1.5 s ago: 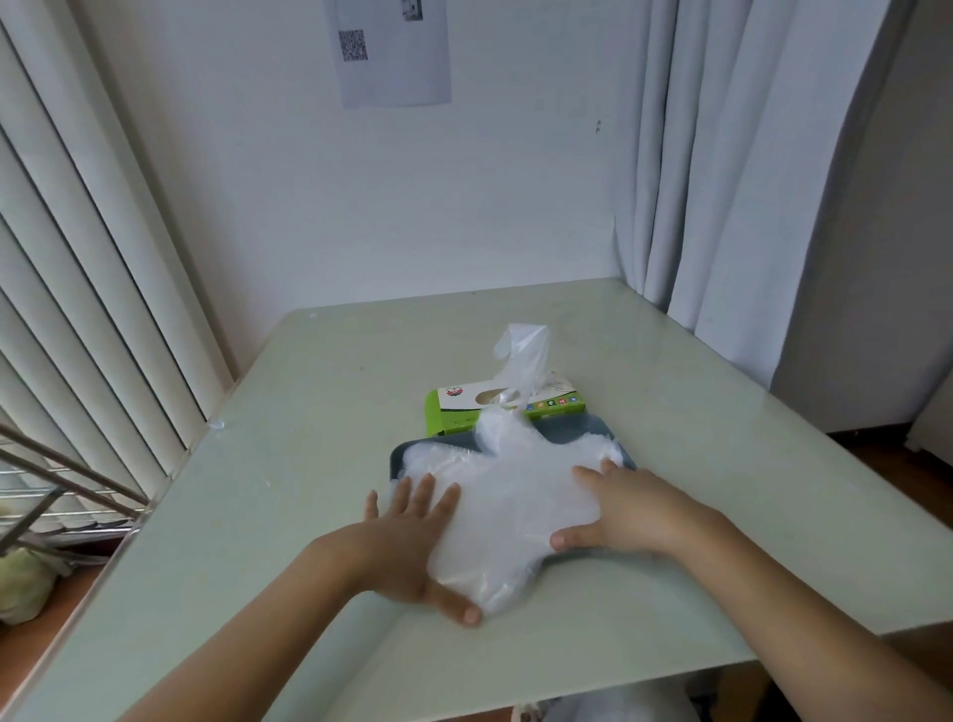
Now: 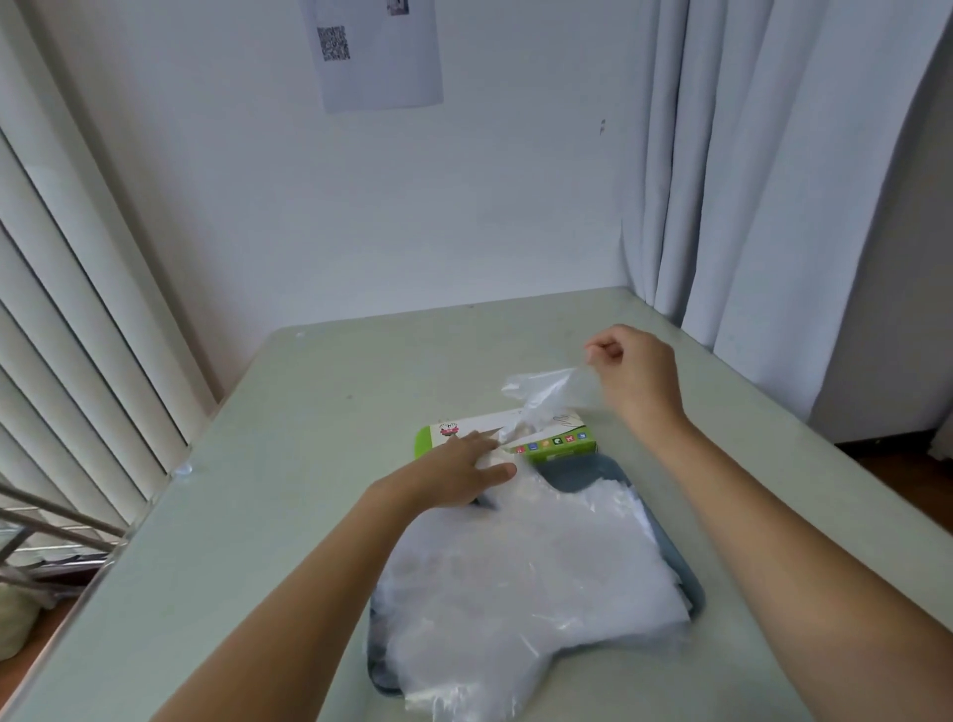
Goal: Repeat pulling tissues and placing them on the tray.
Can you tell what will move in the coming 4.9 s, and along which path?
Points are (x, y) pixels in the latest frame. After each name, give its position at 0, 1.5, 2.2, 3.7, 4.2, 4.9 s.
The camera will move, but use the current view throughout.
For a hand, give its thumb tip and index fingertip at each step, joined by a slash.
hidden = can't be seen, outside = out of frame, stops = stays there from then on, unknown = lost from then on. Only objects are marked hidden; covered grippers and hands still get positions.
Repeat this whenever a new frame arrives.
clear plastic glove: (548, 395) (557, 388) (521, 492) (509, 567) (522, 557) (511, 565)
left hand: (512, 463)/(502, 436) (449, 392)/(530, 452) (492, 539)/(494, 485) (405, 436)/(423, 425) (566, 579)/(547, 511) (566, 592)/(533, 512)
right hand: (591, 348)/(586, 351) (638, 363)/(627, 342) (641, 443)/(579, 470) (588, 519)/(592, 531) (602, 532)/(592, 537) (548, 533)/(535, 496)

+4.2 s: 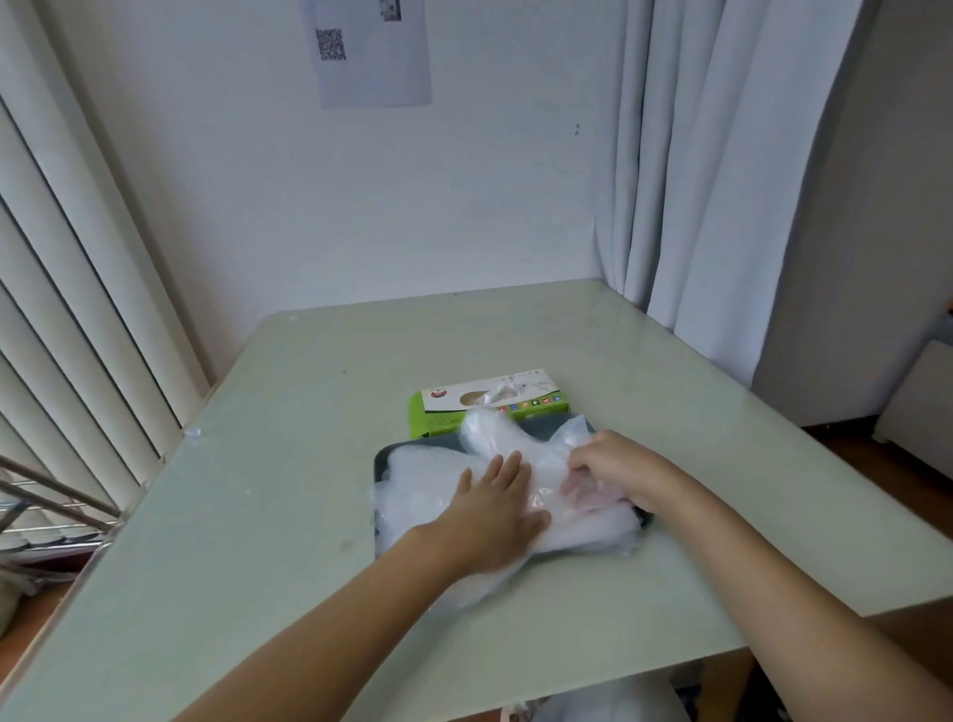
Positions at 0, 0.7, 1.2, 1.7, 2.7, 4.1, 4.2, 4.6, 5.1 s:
clear plastic glove: (503, 390) (503, 390) (503, 390) (503, 390) (477, 398) (497, 379) (502, 382) (474, 397) (477, 374)
left hand: (540, 506)/(525, 456) (540, 517)/(513, 458) (457, 547)/(433, 473) (398, 463)/(391, 431) (457, 405)/(460, 381) (458, 417)/(457, 382) stops
right hand: (570, 470)/(563, 477) (525, 471)/(514, 444) (528, 512)/(540, 445) (530, 388)/(530, 373) (484, 398)/(485, 395) (503, 360)/(506, 364) (519, 354)/(517, 363) (482, 398)/(469, 396) (500, 360)/(473, 347)

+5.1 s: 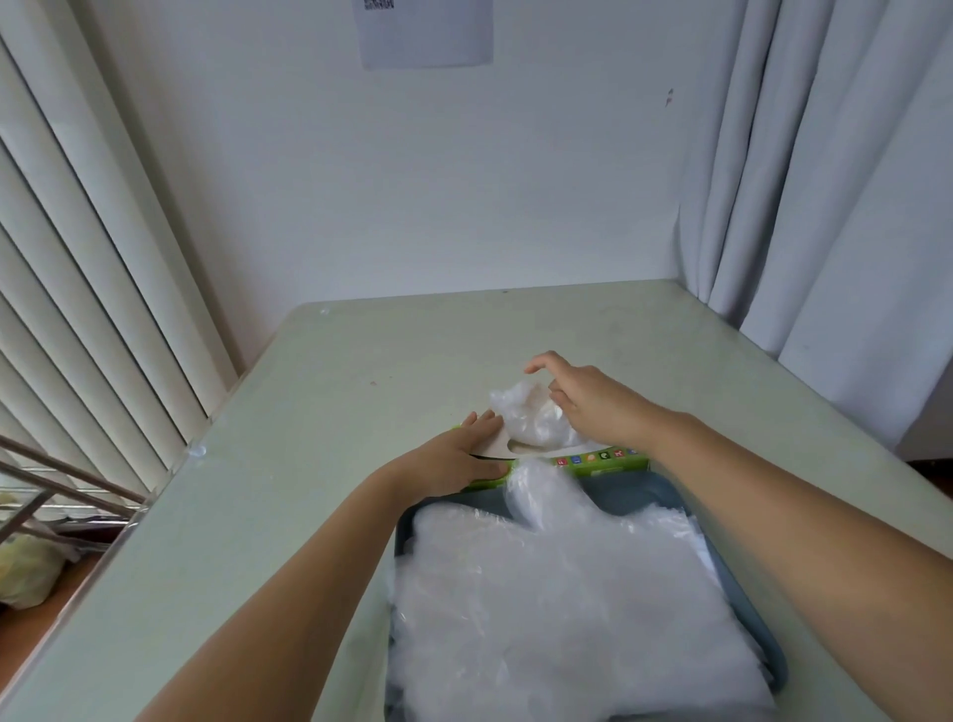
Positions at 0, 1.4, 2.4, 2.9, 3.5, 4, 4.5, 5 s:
clear plastic glove: (533, 412) (533, 407) (557, 412) (552, 413) (544, 404) (563, 391) (622, 308) (646, 383)
left hand: (508, 468)/(504, 417) (501, 430)/(504, 435) (541, 377)/(542, 413) (533, 392)/(535, 413) (469, 376)/(469, 351) (549, 426)/(545, 432) (557, 396)/(540, 374) (606, 366)/(603, 364)
right hand: (562, 394)/(529, 374) (564, 378)/(537, 373) (530, 411)/(566, 398) (545, 395)/(537, 374) (569, 350)/(568, 358) (586, 330)/(578, 340) (671, 155)/(663, 166) (688, 170)/(676, 192)

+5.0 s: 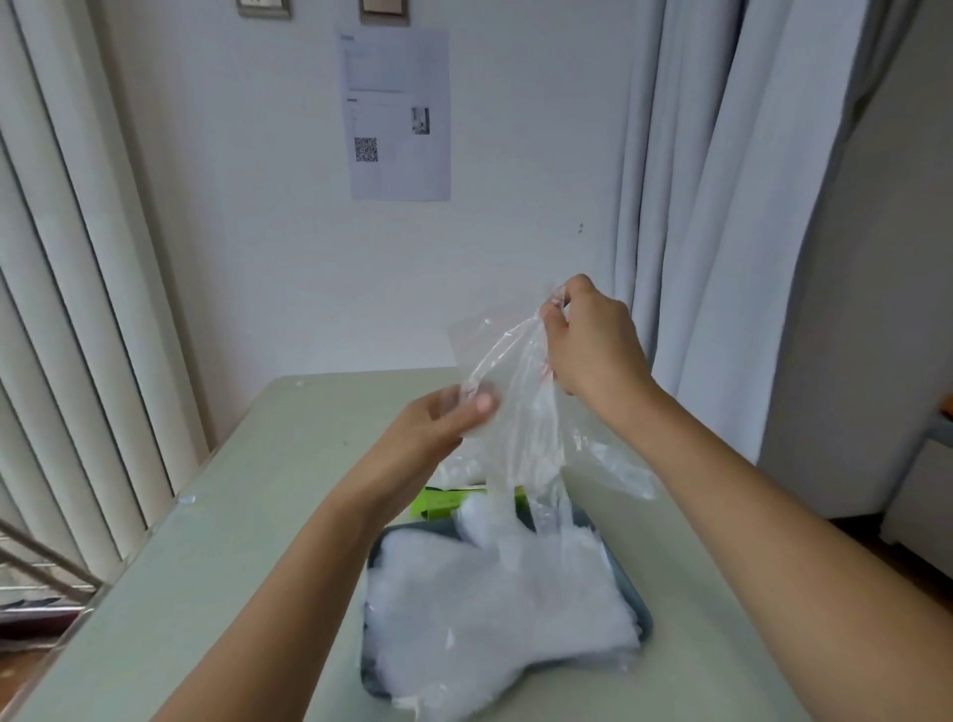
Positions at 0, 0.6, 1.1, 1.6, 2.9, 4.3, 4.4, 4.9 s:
clear plastic glove: (529, 409) (511, 538) (497, 579) (486, 598) (483, 604) (501, 605) stops
left hand: (504, 398)/(511, 403) (500, 490)/(484, 490) (472, 536)/(450, 521) (517, 510)/(519, 515) (507, 592)/(501, 546) (471, 696)/(450, 551) (469, 698)/(451, 550) outside/(400, 551)
right hand: (552, 297)/(550, 307) (578, 461)/(568, 474) (587, 560)/(590, 570) (587, 573)/(593, 573) (523, 620)/(541, 631) (575, 637)/(551, 545) (576, 624)/(550, 547) (477, 474)/(459, 409)

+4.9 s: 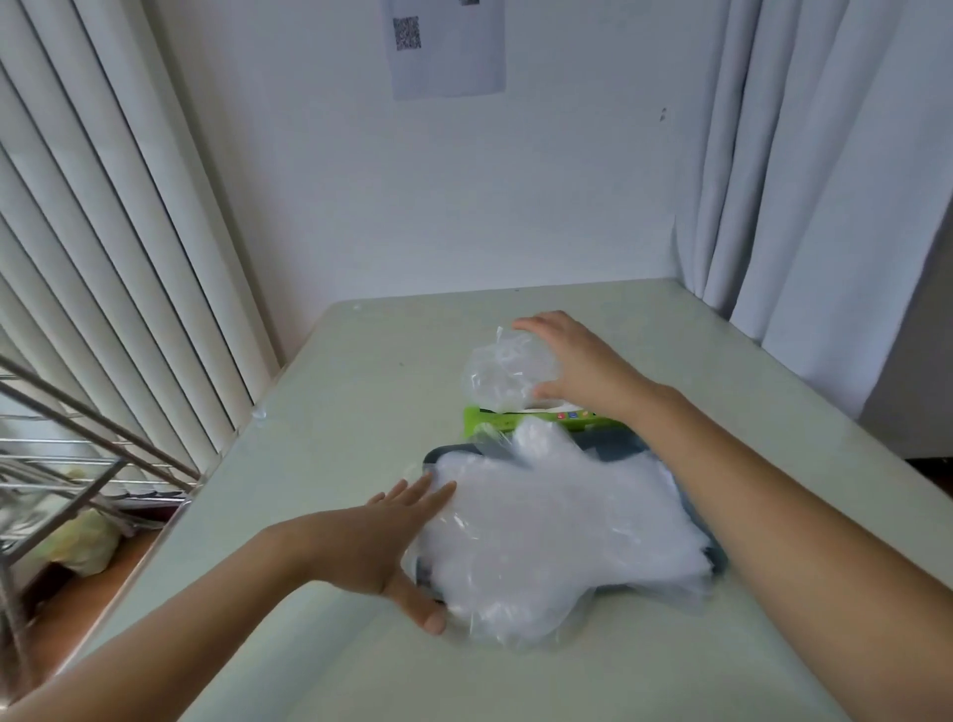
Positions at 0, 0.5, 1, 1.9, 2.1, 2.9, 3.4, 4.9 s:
left hand: (448, 626)/(453, 470) (474, 617)/(472, 474) (506, 623)/(525, 502) (413, 492)/(414, 481) (449, 415)/(449, 407) (500, 376)/(465, 349) (485, 346)/(486, 355) (510, 334)/(500, 340)
right hand: (532, 397)/(512, 327) (575, 486)/(629, 481) (641, 508)/(673, 496) (552, 556)/(539, 489) (522, 543)/(532, 500) (498, 462)/(532, 475) (529, 374)/(555, 362) (526, 368)/(522, 358)

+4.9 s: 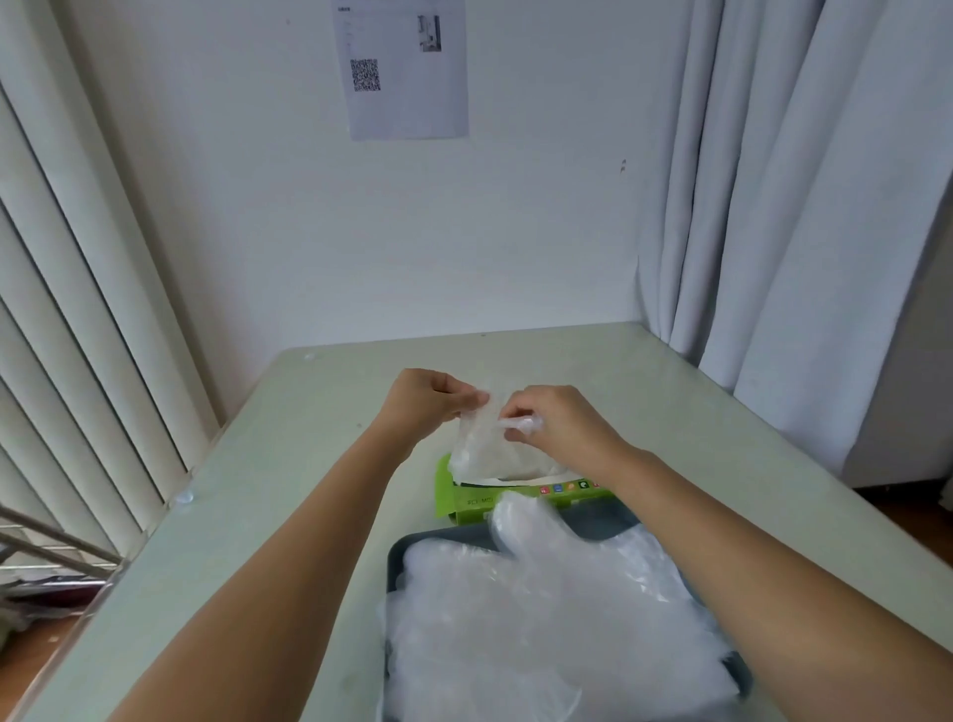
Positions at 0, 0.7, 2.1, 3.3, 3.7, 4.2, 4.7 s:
green and white glove box: (521, 488) (485, 472) hidden (487, 472) stops
clear plastic glove: (488, 436) (460, 340) (608, 502) (532, 640) (533, 628) (549, 625) (541, 629)
clear plastic glove: hidden (508, 435) (556, 467) stops
left hand: (486, 399)/(476, 406) (395, 275)/(418, 287) (584, 516)/(592, 544) (412, 574)/(391, 620) (597, 630)/(576, 606) (575, 691)/(532, 591) (517, 719)/(465, 603)
right hand: (505, 436)/(501, 425) (514, 467)/(522, 424) (678, 435)/(668, 451) (635, 555)/(654, 585) (639, 564)/(657, 590) (686, 531)/(665, 517) (590, 661)/(577, 566)

